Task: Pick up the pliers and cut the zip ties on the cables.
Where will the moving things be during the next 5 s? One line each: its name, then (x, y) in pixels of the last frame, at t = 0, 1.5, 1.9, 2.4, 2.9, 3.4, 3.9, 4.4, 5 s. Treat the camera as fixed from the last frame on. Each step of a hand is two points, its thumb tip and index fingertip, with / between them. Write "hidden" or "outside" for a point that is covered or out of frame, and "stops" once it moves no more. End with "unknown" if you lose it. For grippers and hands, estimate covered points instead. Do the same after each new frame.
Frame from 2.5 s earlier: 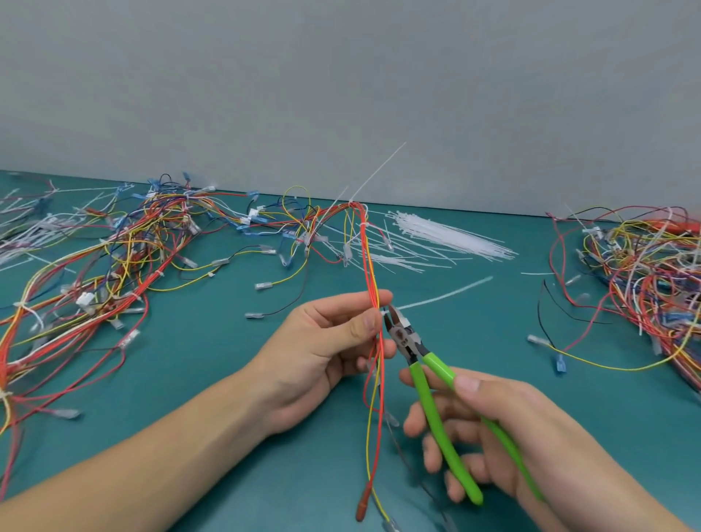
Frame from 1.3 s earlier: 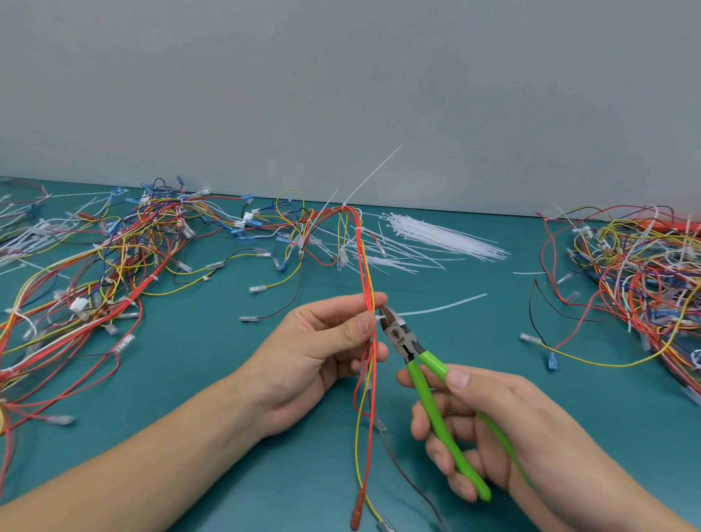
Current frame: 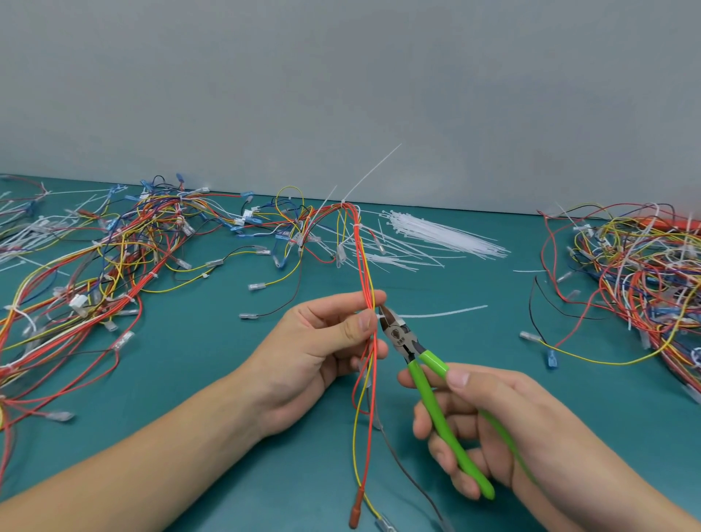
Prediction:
green-handled cutting pliers: (423, 365) (488, 312) (453, 328) (440, 351) (423, 366) (418, 365) (419, 366) (418, 367) (458, 335)
red and yellow zip-tied cable bundle: (357, 233) (375, 251) (405, 319) (379, 322) (377, 323) (375, 320) (373, 318) (378, 325) (382, 337)
left hand: (376, 322)/(391, 300) (412, 358)/(420, 350) (420, 347)/(400, 370) (382, 319)/(385, 305) (374, 319)/(383, 301) (373, 313)/(382, 298) (373, 312)/(380, 299) (378, 323)/(384, 306) (391, 342)/(386, 319)
right hand: (441, 374)/(395, 385) (458, 369)/(447, 332) (409, 392)/(415, 343) (431, 377)/(403, 366) (433, 372)/(392, 381) (443, 365)/(387, 379) (449, 361)/(386, 376) (435, 367)/(388, 379) (458, 342)/(424, 347)

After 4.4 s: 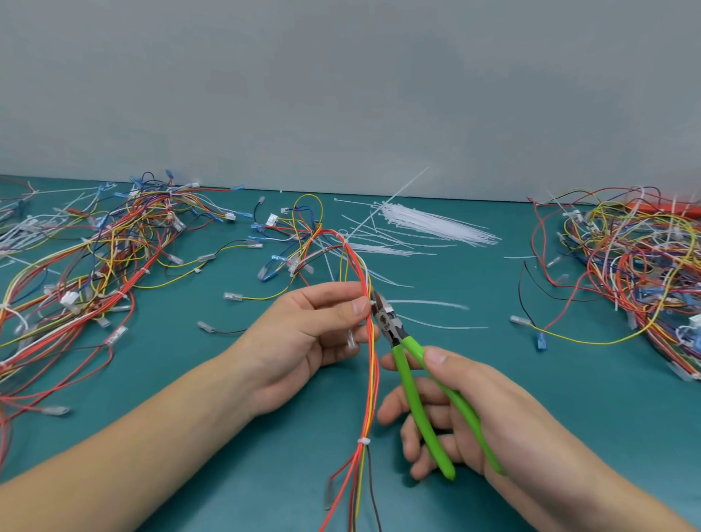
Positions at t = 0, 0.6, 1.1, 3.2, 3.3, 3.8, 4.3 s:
green-handled cutting pliers: (407, 351) (446, 318) (438, 321) (421, 357) (420, 357) (429, 344) (434, 335)
red and yellow zip-tied cable bundle: (369, 313) (373, 324) (409, 373) (380, 367) (382, 367) (386, 373) (396, 371)
left hand: (368, 309)/(375, 294) (381, 328)/(377, 307) (392, 314)/(385, 338) (374, 300)/(376, 305) (374, 300)/(377, 307) (376, 307)/(375, 316) (311, 293)/(284, 303)
right hand: (424, 350)/(379, 363) (445, 325)/(414, 332) (389, 394)/(403, 341) (446, 381)/(399, 383) (433, 376)/(393, 385) (421, 346)/(404, 363) (413, 392)/(408, 358)

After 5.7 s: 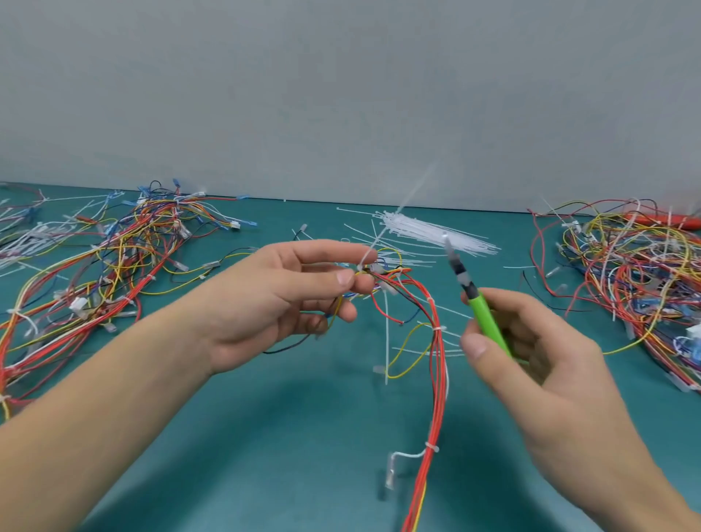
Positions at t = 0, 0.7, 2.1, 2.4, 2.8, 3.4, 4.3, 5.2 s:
green-handled cutting pliers: (480, 307) (433, 342) (452, 323) (469, 317) (436, 338) (421, 351) (415, 362) (417, 355)
red and yellow zip-tied cable bundle: (440, 367) (444, 410) (442, 393) (438, 386) (412, 392) (417, 392) (421, 369) (419, 377)
left hand: (351, 281)/(370, 260) (381, 316)/(385, 286) (384, 334)/(385, 308) (339, 326)/(327, 335) (376, 318)/(372, 325) (363, 304)/(362, 317) (375, 303)/(384, 309) (375, 302)/(379, 308)
right hand: (468, 344)/(462, 304) (429, 391)/(421, 343) (458, 337)/(425, 340) (454, 354)/(441, 331) (431, 394)/(414, 345) (431, 361)/(392, 376) (419, 366)/(392, 387) (432, 356)/(390, 374)

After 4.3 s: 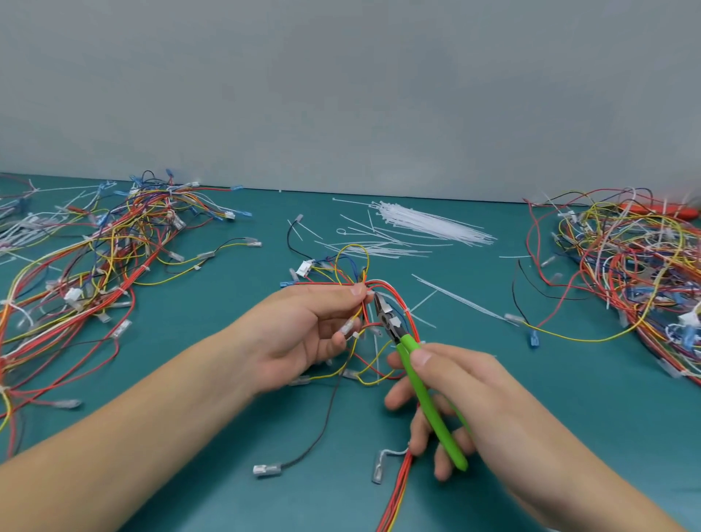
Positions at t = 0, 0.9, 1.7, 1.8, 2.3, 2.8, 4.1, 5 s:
green-handled cutting pliers: (410, 349) (412, 342) (413, 344) (413, 347) (413, 349) (413, 351) (424, 334) (456, 300)
red and yellow zip-tied cable bundle: (416, 356) (415, 365) (421, 377) (421, 383) (421, 385) (421, 387) (424, 380) (442, 347)
left hand: (370, 292)/(379, 298) (370, 291)/(375, 296) (372, 297)/(372, 305) (373, 298)/(372, 306) (373, 300)/(368, 309) (376, 301)/(370, 315) (368, 301)/(369, 316) (394, 321)/(385, 313)
right hand: (414, 353)/(387, 374) (427, 342)/(385, 361) (426, 349)/(389, 374) (421, 353)/(388, 376) (424, 356)/(387, 375) (422, 353)/(388, 376) (432, 336)/(397, 358) (413, 368)/(417, 311)

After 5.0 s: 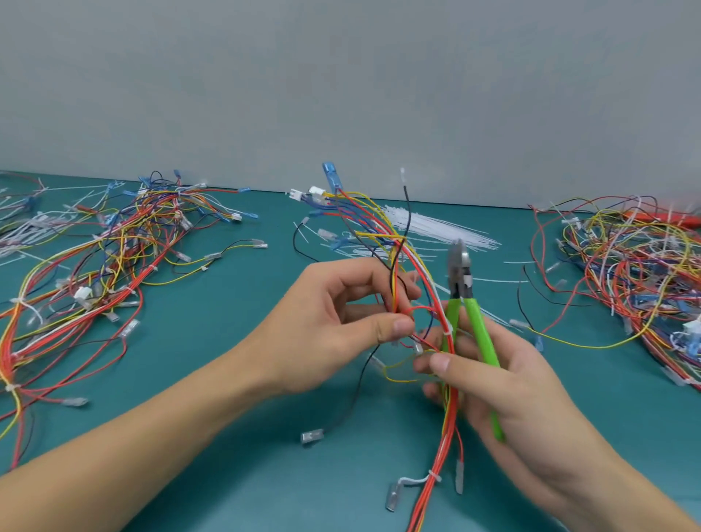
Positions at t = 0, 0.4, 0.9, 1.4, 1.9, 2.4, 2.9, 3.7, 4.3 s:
green-handled cutting pliers: (463, 305) (486, 319) (425, 354) (462, 311) (470, 307) (581, 279) (402, 319) (397, 322) (472, 282)
red and yellow zip-tied cable bundle: (449, 351) (460, 335) (409, 373) (401, 381) (401, 368) (404, 362) (396, 373) (389, 378) (383, 366)
left hand: (402, 324)/(393, 317) (391, 313)/(403, 298) (379, 278)/(377, 289) (357, 292)/(363, 272) (351, 279)/(361, 248) (351, 276)/(354, 263) (363, 272)/(363, 256) (362, 278)/(366, 263) (328, 253)/(335, 241)
right hand: (420, 372)/(424, 315) (451, 347)/(461, 301) (404, 392)/(390, 346) (451, 360)/(428, 321) (456, 344)/(438, 316) (522, 324)/(527, 276) (403, 334)/(376, 336) (397, 334)/(371, 359) (465, 291)/(433, 290)

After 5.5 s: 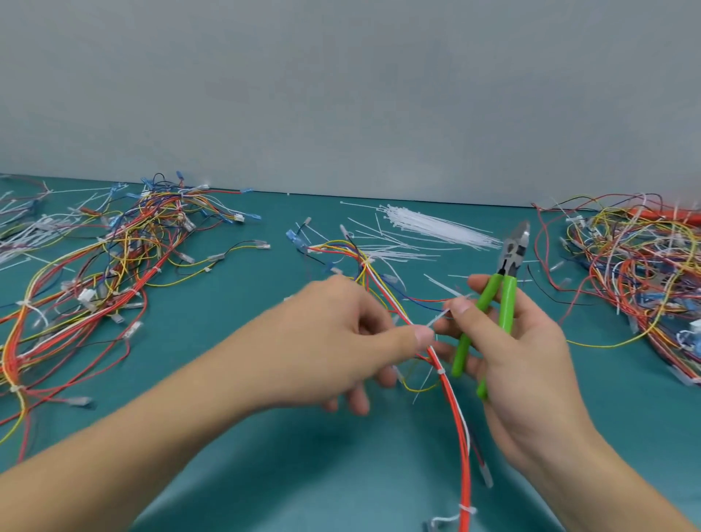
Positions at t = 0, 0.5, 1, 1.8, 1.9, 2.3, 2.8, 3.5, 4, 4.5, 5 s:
green-handled cutting pliers: (503, 285) (475, 291) (426, 336) (419, 336) (426, 337) (471, 302) (448, 311) (520, 274) (513, 276) (538, 268) (515, 292)
red and yellow zip-tied cable bundle: (440, 370) (423, 352) (393, 340) (391, 351) (392, 352) (289, 330) (311, 321) (476, 309) (480, 312) (497, 295) (480, 308)
left hand: (426, 327)/(398, 365) (405, 313)/(400, 319) (371, 292)/(373, 292) (377, 302)/(388, 298) (377, 302)/(387, 296) (306, 262)/(313, 264) (313, 255)/(316, 252) (397, 335)/(420, 301) (366, 288)/(352, 246) (317, 214)/(327, 197) (314, 224)/(326, 229)
right hand: (454, 303)/(462, 285) (438, 316)/(439, 294) (424, 347)/(401, 361) (409, 338)/(393, 359) (411, 337)/(400, 358) (441, 314)/(433, 319) (430, 331)/(413, 320) (523, 284)/(468, 269) (504, 287)/(457, 281) (516, 290)/(467, 282) (522, 289)/(493, 286)

